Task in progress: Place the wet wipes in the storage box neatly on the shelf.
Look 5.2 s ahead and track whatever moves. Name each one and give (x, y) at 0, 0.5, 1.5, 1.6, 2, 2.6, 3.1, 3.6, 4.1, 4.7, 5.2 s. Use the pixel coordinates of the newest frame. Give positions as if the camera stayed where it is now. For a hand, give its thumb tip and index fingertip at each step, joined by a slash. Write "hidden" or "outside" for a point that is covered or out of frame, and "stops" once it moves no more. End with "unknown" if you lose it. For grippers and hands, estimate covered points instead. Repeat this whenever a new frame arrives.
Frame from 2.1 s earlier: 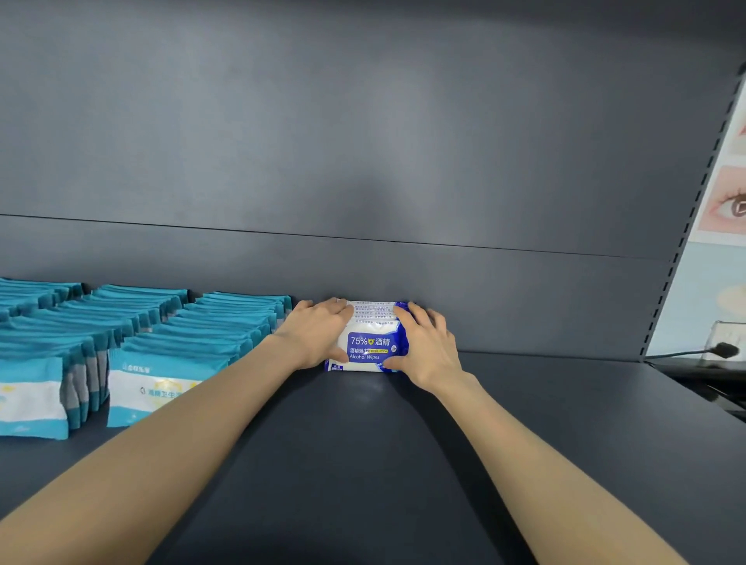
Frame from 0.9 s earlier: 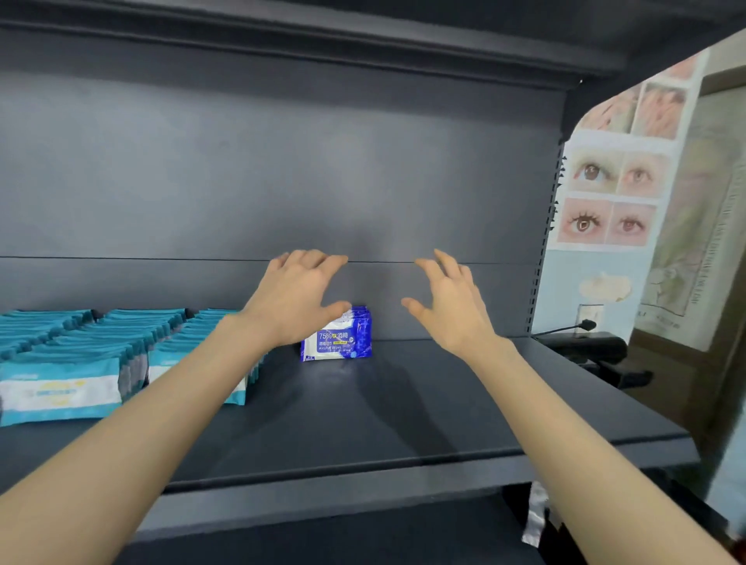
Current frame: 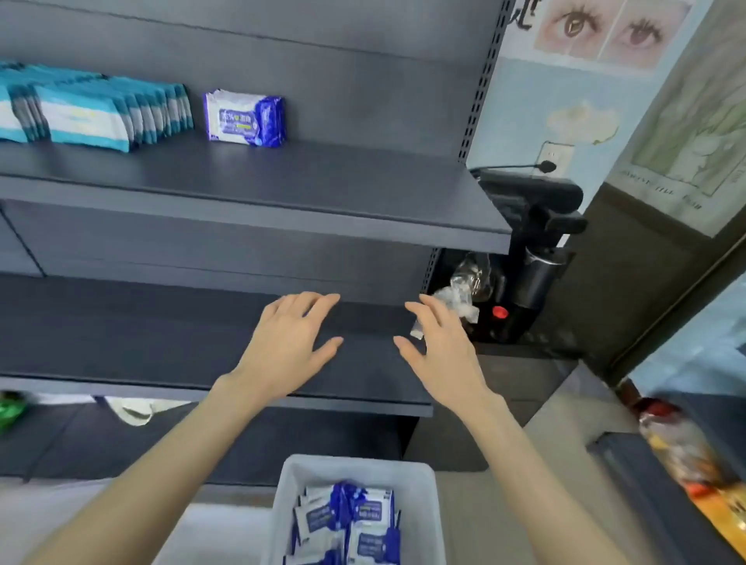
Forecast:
blue and white wet wipes pack: hidden (335, 537) outside outside (319, 548) (213, 383) outside (128, 84) (207, 106) (188, 99) hidden
blue and white wet wipes pack: (373, 545) (373, 545) (372, 546) (372, 545) (373, 524) (284, 364) (107, 180) (196, 100) (252, 118) (230, 119) (229, 122)
left hand: (337, 338)/(333, 299) (343, 494)/(336, 467) outside outside (313, 546)/(305, 553) (202, 382)/(205, 379) (17, 168)/(31, 163) (160, 90)/(158, 79) (212, 106)/(212, 98) (206, 128)/(211, 83) (218, 131)/(221, 93)
right hand: (397, 335)/(407, 301) (391, 494)/(396, 475) (371, 548)/(394, 532) (371, 548)/(391, 533) (376, 523)/(383, 524) (294, 361)/(302, 361) (143, 180)/(157, 176) (219, 97)/(233, 88) (263, 114)/(277, 109) (244, 116)/(252, 106) (244, 131)/(256, 92)

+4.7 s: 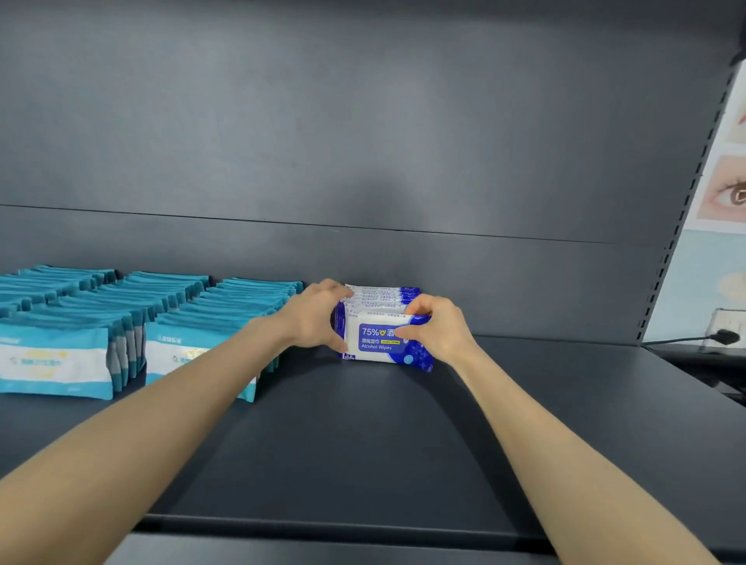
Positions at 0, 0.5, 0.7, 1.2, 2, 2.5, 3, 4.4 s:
left hand: (346, 346)/(348, 287) (354, 345)/(355, 295) (353, 343)/(357, 293) (354, 341)/(358, 287) (481, 455)/(469, 368) outside outside outside
right hand: (394, 328)/(405, 314) (388, 342)/(399, 293) (385, 341)/(397, 292) (387, 342)/(397, 292) (599, 454)/(605, 376) outside outside outside

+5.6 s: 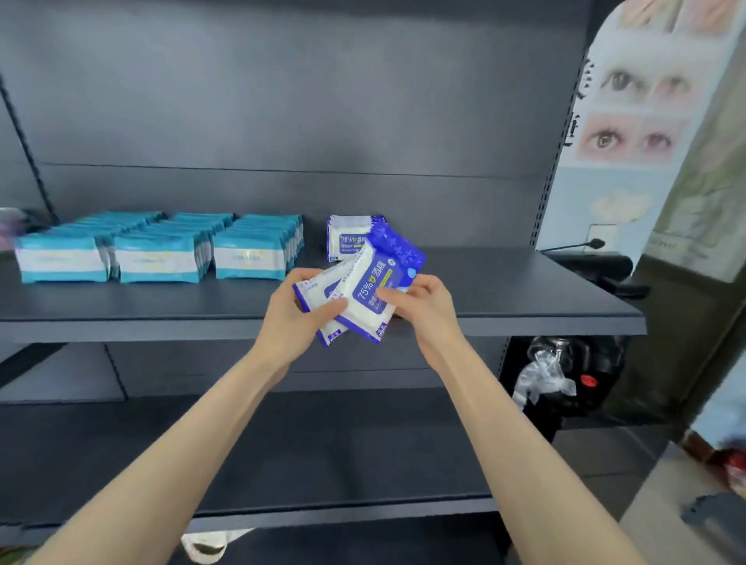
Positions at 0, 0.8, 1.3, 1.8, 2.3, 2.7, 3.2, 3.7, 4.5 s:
blue and white wet wipes pack: (328, 297) (351, 238) (343, 245) (333, 247) hidden hidden hidden hidden hidden
blue and white wet wipes pack: (379, 281) (387, 249) (386, 246) (370, 243) (355, 247) stops
left hand: (343, 298)/(328, 277) (350, 232)/(350, 223) (343, 237)/(343, 227) (331, 236)/(337, 213) (339, 256)/(339, 215) (339, 254)/(342, 215) (336, 251)/(341, 216) (353, 204)/(353, 169) (520, 443)/(502, 409)
right hand: (377, 290)/(401, 279) (392, 251)/(402, 238) (389, 247)/(401, 236) (374, 245)/(386, 233) (363, 256)/(369, 216) (365, 253)/(368, 218) (364, 254)/(367, 219) (385, 203)/(394, 169) (565, 429)/(559, 401)

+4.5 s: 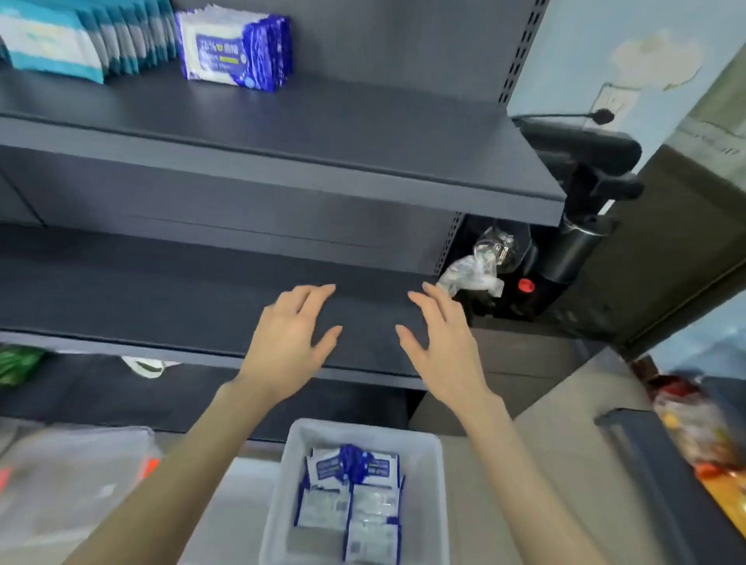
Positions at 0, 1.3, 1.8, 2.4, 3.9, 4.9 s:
blue and white wet wipes pack: (331, 466) (328, 465) (332, 471) (360, 427) outside (319, 12)
blue and white wet wipes pack: (377, 468) (376, 464) (379, 469) (397, 406) (383, 47) (363, 48)
left hand: (336, 329)/(330, 289) (336, 470)/(304, 460) (332, 472)/(319, 468) (348, 427)/(342, 429) (328, 27)/(336, 21) (325, 29)/(330, 24)
right hand: (401, 324)/(412, 293) (369, 470)/(396, 462) (377, 475)/(390, 467) (405, 418)/(413, 397) (396, 64)/(412, 53) (376, 54)/(394, 37)

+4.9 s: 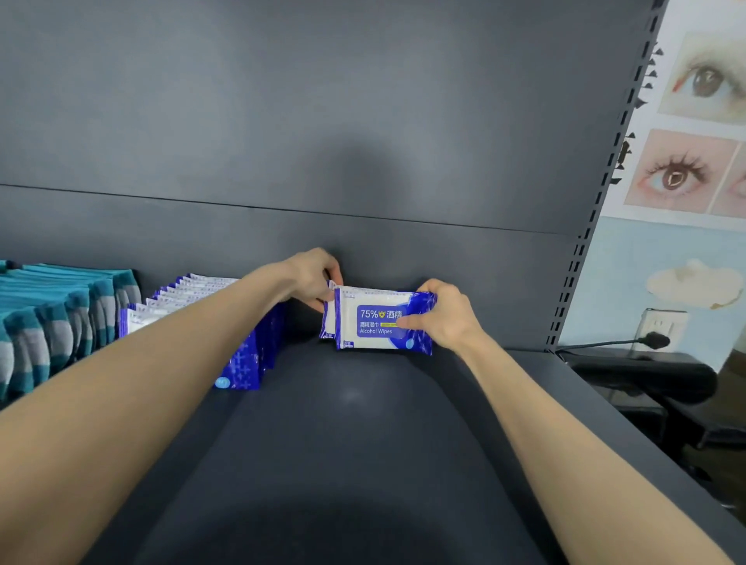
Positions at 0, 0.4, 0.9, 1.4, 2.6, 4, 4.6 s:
blue and white wet wipes pack: (384, 320) (367, 326) stops
left hand: (330, 294)/(337, 290) (341, 325)/(335, 295) (333, 317)/(334, 286) (334, 305)/(343, 272) outside outside outside
right hand: (397, 319)/(417, 299) (381, 321)/(404, 295) (379, 327)/(395, 286) (392, 314)/(406, 270) outside outside outside

